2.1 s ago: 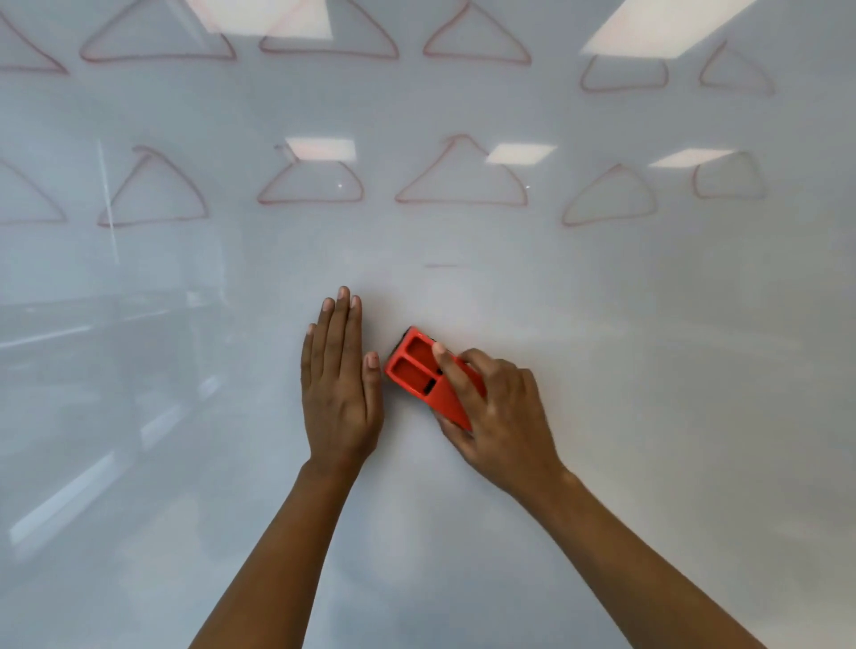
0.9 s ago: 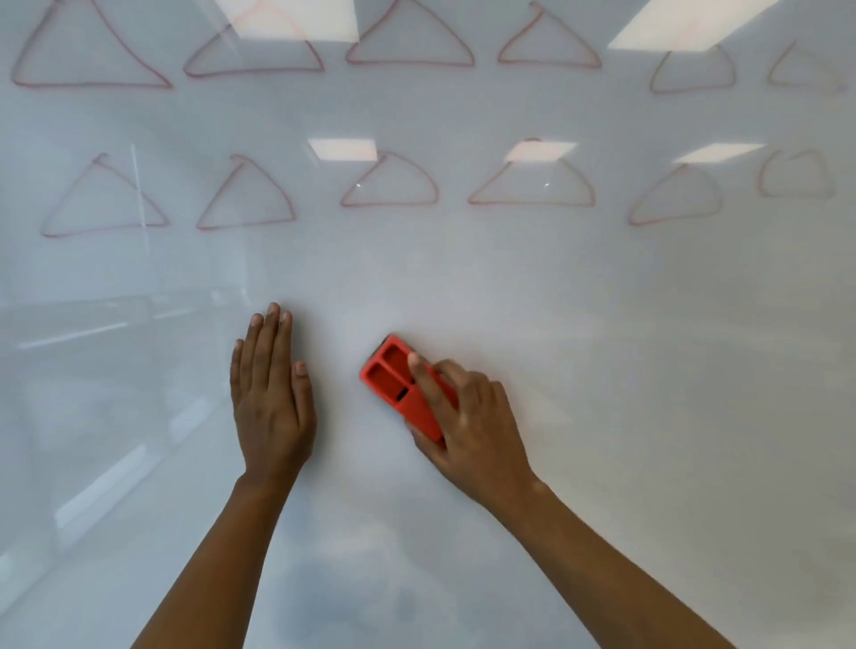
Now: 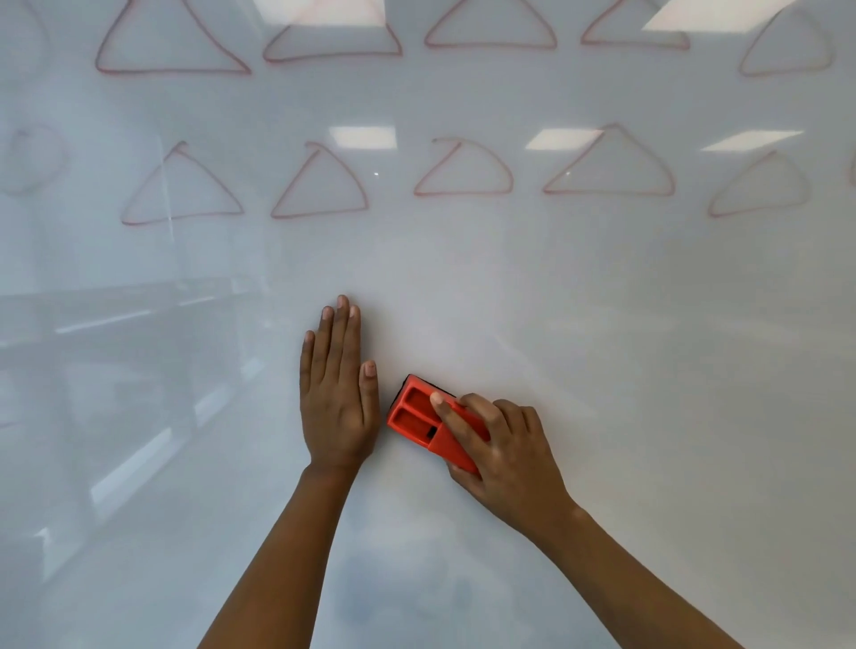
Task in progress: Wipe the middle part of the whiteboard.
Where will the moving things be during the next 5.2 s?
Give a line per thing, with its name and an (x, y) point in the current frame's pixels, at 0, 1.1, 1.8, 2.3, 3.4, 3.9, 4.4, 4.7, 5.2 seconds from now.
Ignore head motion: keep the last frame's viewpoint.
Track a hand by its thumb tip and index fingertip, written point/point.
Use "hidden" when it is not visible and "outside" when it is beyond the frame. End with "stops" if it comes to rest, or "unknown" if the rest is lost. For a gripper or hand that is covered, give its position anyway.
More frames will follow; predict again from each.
red whiteboard eraser: (443, 427) (234, 407) outside (49, 255) (122, 233) (175, 194) (161, 295) (294, 149) (351, 224)
left hand: (358, 355)/(343, 306) (73, 316)/(57, 268) (1, 330)/outside (5, 330)/outside (62, 275)/(45, 225) (88, 270)/(82, 219) (110, 268)/(102, 215) (155, 248)/(146, 197) (226, 243)/(221, 193)
right hand: (447, 449)/(441, 388) (252, 423)/(221, 364) (33, 252)/outside (71, 294)/(55, 212) (135, 265)/(126, 183) (173, 232)/(181, 151) (163, 313)/(141, 246) (288, 183)/(313, 101) (358, 256)/(362, 179)

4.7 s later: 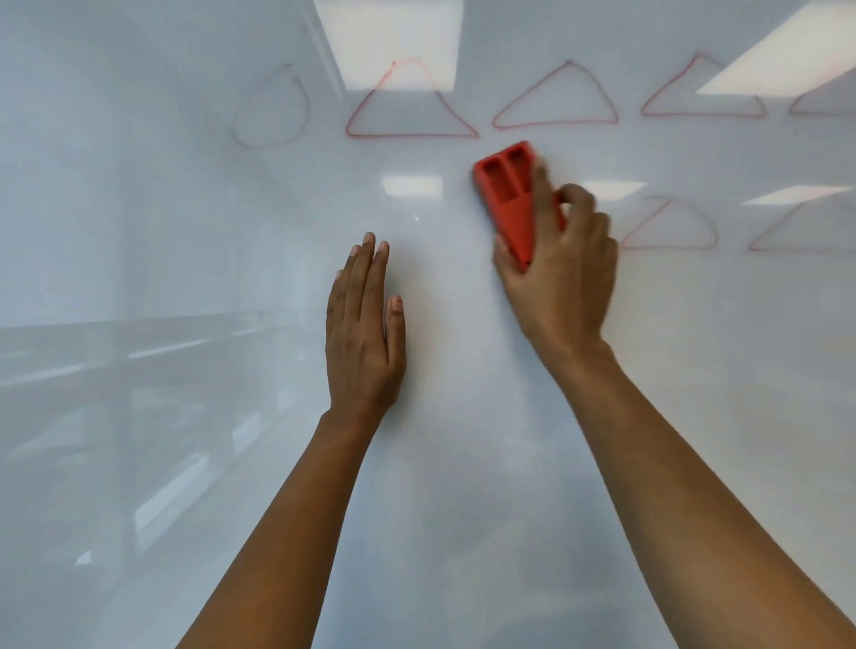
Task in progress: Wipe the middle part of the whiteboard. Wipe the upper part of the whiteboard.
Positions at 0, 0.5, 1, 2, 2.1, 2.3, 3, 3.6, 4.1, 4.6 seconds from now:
red whiteboard eraser: (518, 205) (557, 274) (587, 321) (689, 238) (665, 293) (745, 292) outside outside outside (789, 331)
left hand: (387, 292)/(377, 245) (453, 289)/(441, 243) (516, 269)/(501, 221) (547, 272)/(534, 220) (551, 271)/(537, 218) (564, 264)/(537, 212) (671, 256)/(654, 200) stops
right hand: (505, 235)/(546, 163) (559, 304)/(576, 233) (590, 346)/(602, 276) (669, 267)/(719, 198) (658, 320)/(685, 251) (736, 315)/(770, 249) (842, 247)/outside outside (849, 300)/outside (772, 353)/(812, 288)

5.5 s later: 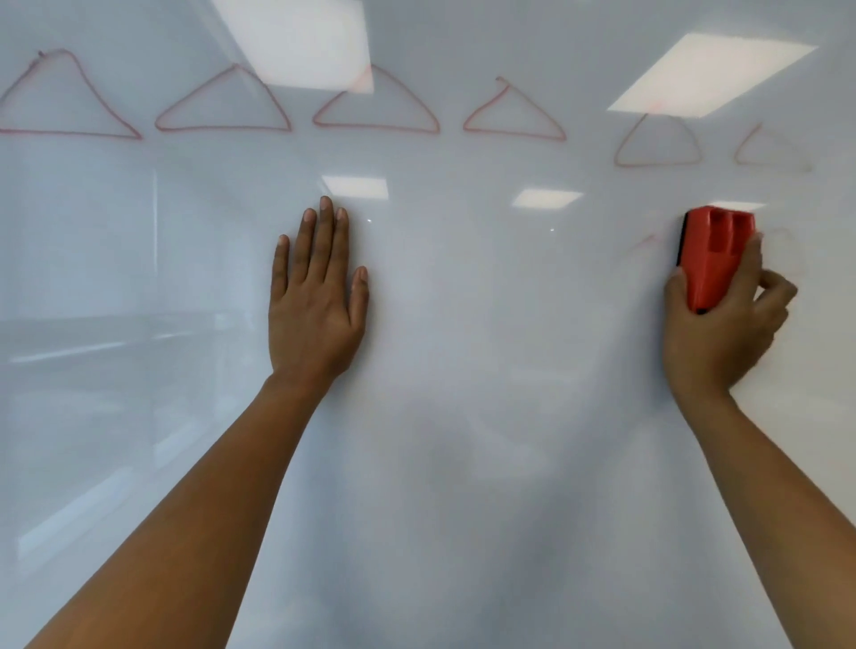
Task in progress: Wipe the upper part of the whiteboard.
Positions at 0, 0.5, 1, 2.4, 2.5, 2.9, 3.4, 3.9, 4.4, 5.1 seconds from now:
red whiteboard eraser: (716, 261) (654, 285) (835, 333) (768, 232) (796, 237) (541, 289) (795, 230) (765, 199) (685, 155) (639, 185)
left hand: (354, 268)/(332, 210) (353, 267)/(331, 210) (353, 267)/(331, 210) (351, 267)/(331, 210) (352, 267)/(330, 210) (352, 268)/(329, 209) (351, 262)/(330, 206) (380, 232)/(367, 173) stops
right hand: (683, 269)/(761, 238) (634, 305)/(688, 251) (808, 329)/outside (735, 242)/(821, 210) (761, 246)/(850, 228) (529, 313)/(559, 250) (763, 241)/(851, 213) (739, 217)/(817, 167) (665, 179)/(729, 118) (621, 209)/(679, 144)

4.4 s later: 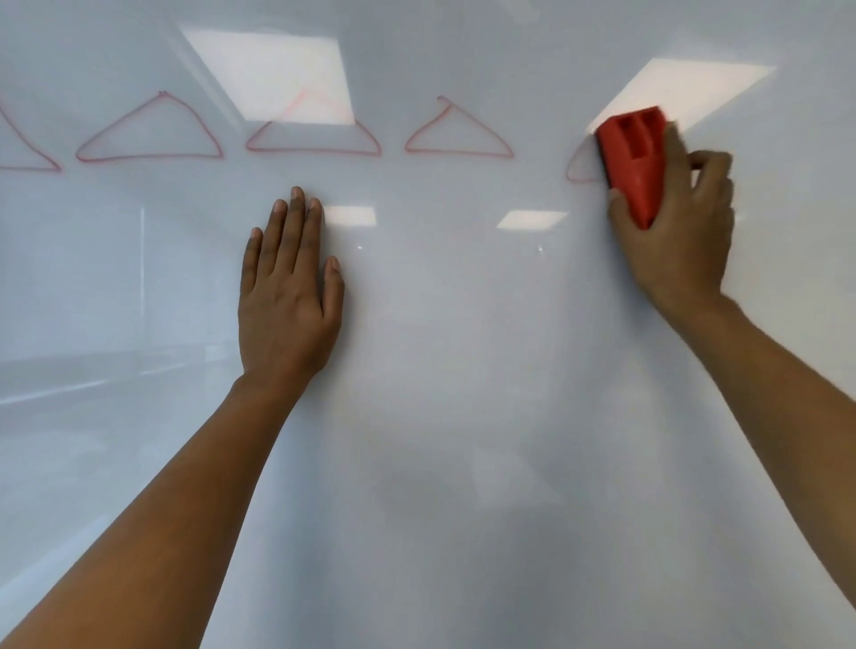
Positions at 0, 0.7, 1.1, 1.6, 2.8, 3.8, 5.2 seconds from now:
red whiteboard eraser: (638, 167) (592, 199) (664, 128) (608, 181) (479, 200) (452, 112) (313, 73)
left hand: (322, 258)/(302, 198) (321, 259)/(301, 199) (322, 258)/(302, 200) (322, 259)/(303, 201) (259, 244)/(252, 194) (206, 256)/(187, 200) (206, 258)/(191, 201)
right hand: (619, 192)/(679, 128) (576, 224)/(629, 156) (635, 149)/(714, 99) (590, 207)/(646, 136) (475, 230)/(503, 152) (432, 134)/(489, 70) (300, 103)/(339, 19)

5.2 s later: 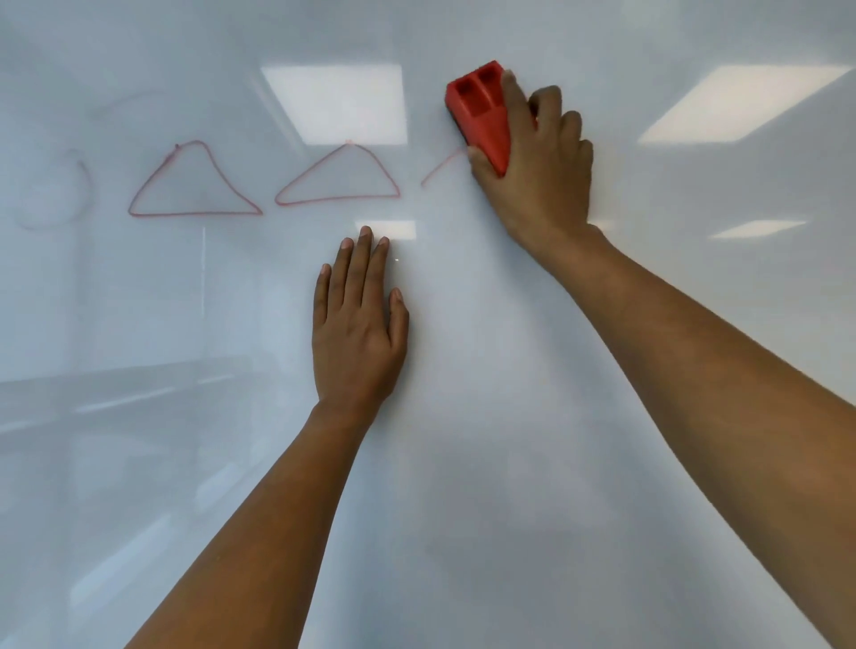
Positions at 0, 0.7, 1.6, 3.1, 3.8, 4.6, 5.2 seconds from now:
red whiteboard eraser: (488, 118) (442, 123) (331, 189) (264, 122) (231, 125) outside (82, 352)
left hand: (385, 290)/(372, 238) (366, 289)/(352, 236) (159, 293)/(152, 243) (43, 299)/(30, 250) (35, 301)/(22, 252) outside outside
right hand: (474, 146)/(518, 69) (424, 149)/(467, 77) (332, 219)/(344, 138) (255, 152)/(285, 76) (228, 156)/(246, 75) outside (103, 375)/(60, 313)

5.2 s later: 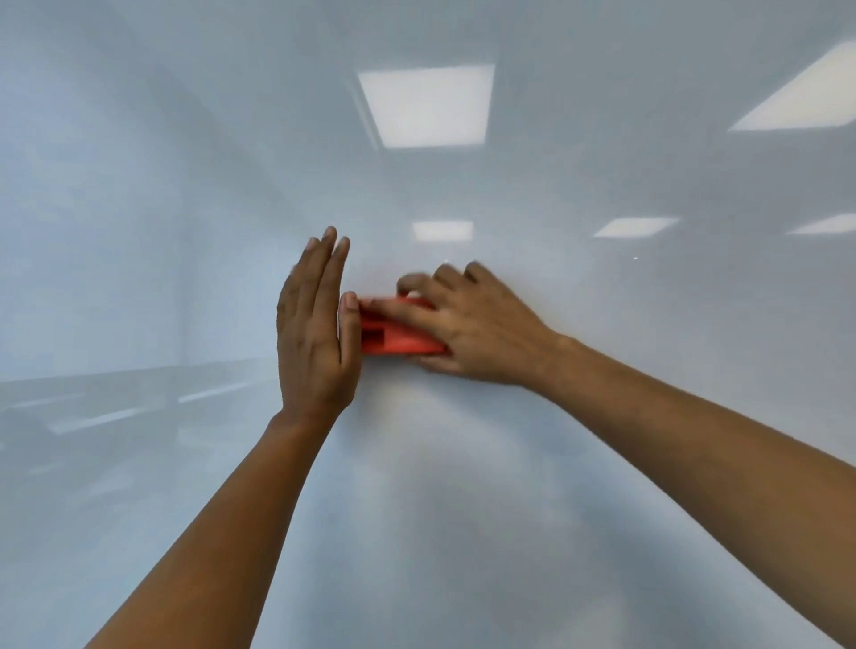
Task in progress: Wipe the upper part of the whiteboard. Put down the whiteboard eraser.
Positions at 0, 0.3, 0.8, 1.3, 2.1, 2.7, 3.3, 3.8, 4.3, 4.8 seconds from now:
red whiteboard eraser: (395, 325) (446, 140) (349, 251) (361, 497) outside (815, 362) (765, 637) outside outside outside
left hand: (341, 289)/(336, 240) (331, 317)/(320, 271) (317, 313)/(305, 266) (347, 335)/(344, 289) (474, 436)/(464, 384) (568, 461)/(553, 409) (565, 455)/(556, 404) (571, 454)/(558, 405) (596, 503)/(579, 448) outside
right hand: (412, 348)/(378, 288) (448, 172)/(457, 91) (359, 282)/(347, 212) (374, 513)/(337, 468) outside (792, 387)/(843, 327) outside/(739, 608) outside outside outside

